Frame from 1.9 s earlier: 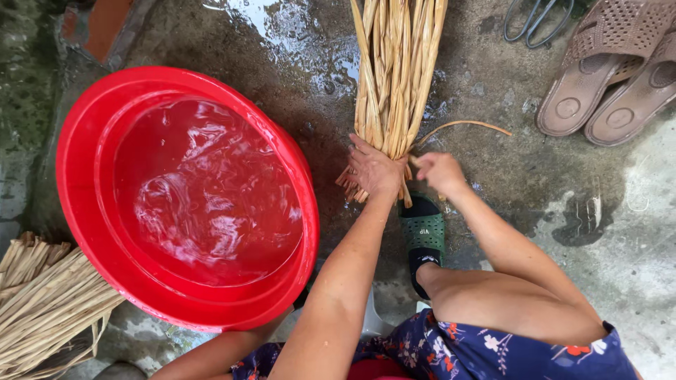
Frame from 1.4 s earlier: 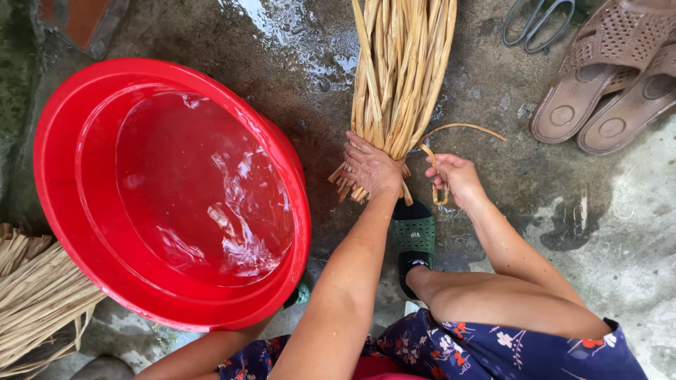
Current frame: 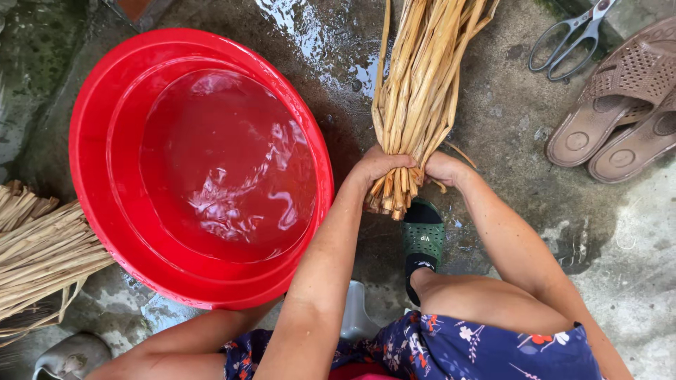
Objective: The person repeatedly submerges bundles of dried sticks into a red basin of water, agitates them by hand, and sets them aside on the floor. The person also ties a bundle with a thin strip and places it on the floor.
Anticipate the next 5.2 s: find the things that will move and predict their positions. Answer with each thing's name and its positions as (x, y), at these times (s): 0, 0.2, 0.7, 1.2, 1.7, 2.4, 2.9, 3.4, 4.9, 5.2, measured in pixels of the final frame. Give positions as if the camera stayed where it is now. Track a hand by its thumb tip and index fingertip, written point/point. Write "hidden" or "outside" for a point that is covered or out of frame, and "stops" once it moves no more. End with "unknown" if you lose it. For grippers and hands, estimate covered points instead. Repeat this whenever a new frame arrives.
bundle of dried golden stalks: (420, 84) (420, 84) (427, 89) (432, 92) (431, 96) (419, 90) (407, 75) (408, 67) (305, 236) (310, 224)
thin dried tying strip: (448, 148) (449, 145) (432, 162) (439, 168) (439, 168) (403, 167) (414, 150) (415, 131) (202, 209) (193, 210)
left hand: (413, 163)/(411, 149) (413, 164)/(401, 146) (392, 142)/(378, 140) (370, 141)/(371, 147) (361, 144)/(358, 140) (377, 148)/(373, 138) (387, 156)/(394, 157) (404, 181)/(361, 140) (248, 251)/(212, 196) (258, 246)/(223, 200)
right hand: (403, 159)/(401, 165) (410, 155)/(413, 166) (444, 156)/(443, 161) (455, 167)/(464, 159) (464, 169)/(475, 157) (416, 171)/(416, 161) (397, 166)/(385, 141) (391, 152)/(387, 153) (200, 248)/(215, 236) (209, 236)/(232, 227)

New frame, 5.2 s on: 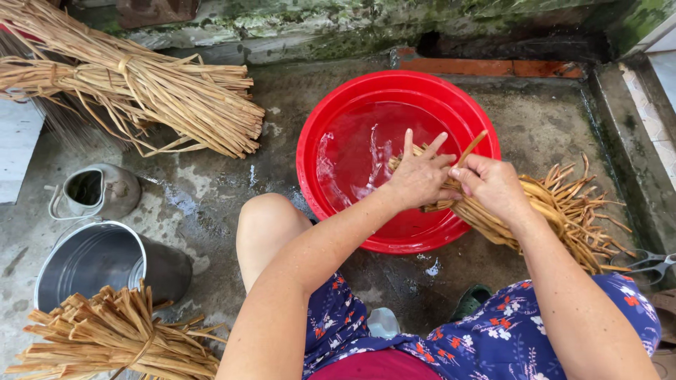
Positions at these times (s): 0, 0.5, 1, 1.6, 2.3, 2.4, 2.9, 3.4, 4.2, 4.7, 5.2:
bundle of dried golden stalks: (515, 206) (541, 200) (540, 204) (542, 206) (520, 208) (522, 209) (530, 207) (535, 210) (534, 216) (526, 213) (528, 213)
thin dried tying strip: (465, 155) (493, 138) (490, 142) (480, 143) (469, 184) (471, 179) (464, 190) (463, 191) (458, 196) (450, 190) (457, 191)
left hand: (456, 201)/(454, 169) (469, 183)/(469, 162) (466, 182)/(465, 177) (462, 182)/(460, 179) (468, 187)/(463, 181) (469, 188)/(463, 183) (466, 187)/(462, 183) (462, 191)/(461, 187) (453, 199)/(455, 178) (449, 204)/(455, 183) (458, 203)/(459, 174)
right hand: (456, 172)/(462, 180) (477, 149)/(468, 151) (470, 154)/(468, 160) (473, 182)/(472, 163) (475, 172)/(480, 168) (483, 170)/(488, 169) (472, 176)/(476, 178) (467, 195)/(473, 200) (473, 183)/(483, 183) (448, 206)/(456, 213) (462, 187)/(472, 185)

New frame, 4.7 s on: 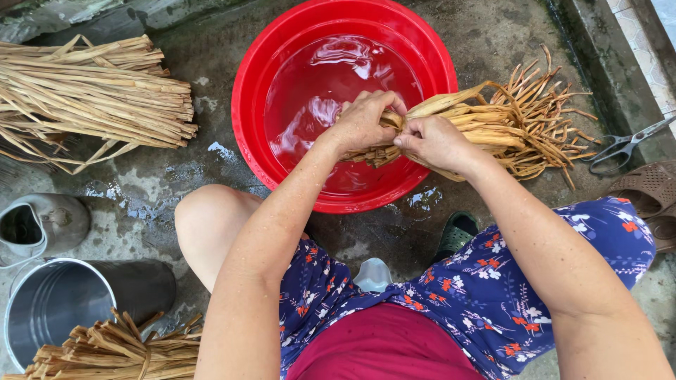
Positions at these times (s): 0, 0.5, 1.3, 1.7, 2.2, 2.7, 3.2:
thin dried tying strip: (395, 123) (402, 123) (400, 146) (401, 140) (399, 140) (406, 141) (409, 135)
left hand: (397, 140)/(399, 115) (407, 136)/(400, 104) (393, 153)/(385, 134) (393, 152)/(389, 136) (394, 147)/(386, 139) (396, 135)/(403, 113) (402, 144)/(399, 139)
right hand: (397, 142)/(406, 147) (406, 118)/(416, 113) (408, 143)/(416, 141) (406, 148)/(413, 141) (405, 154)/(410, 143) (413, 142)/(415, 139) (410, 143)/(415, 141)

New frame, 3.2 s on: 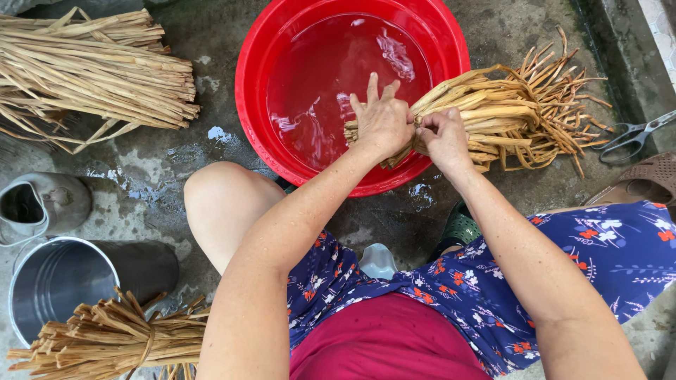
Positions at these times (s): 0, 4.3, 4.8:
bundle of dried golden stalks: (481, 116) outside outside
thin dried tying strip: (417, 122) outside outside
left hand: (410, 131)/(408, 127) outside outside

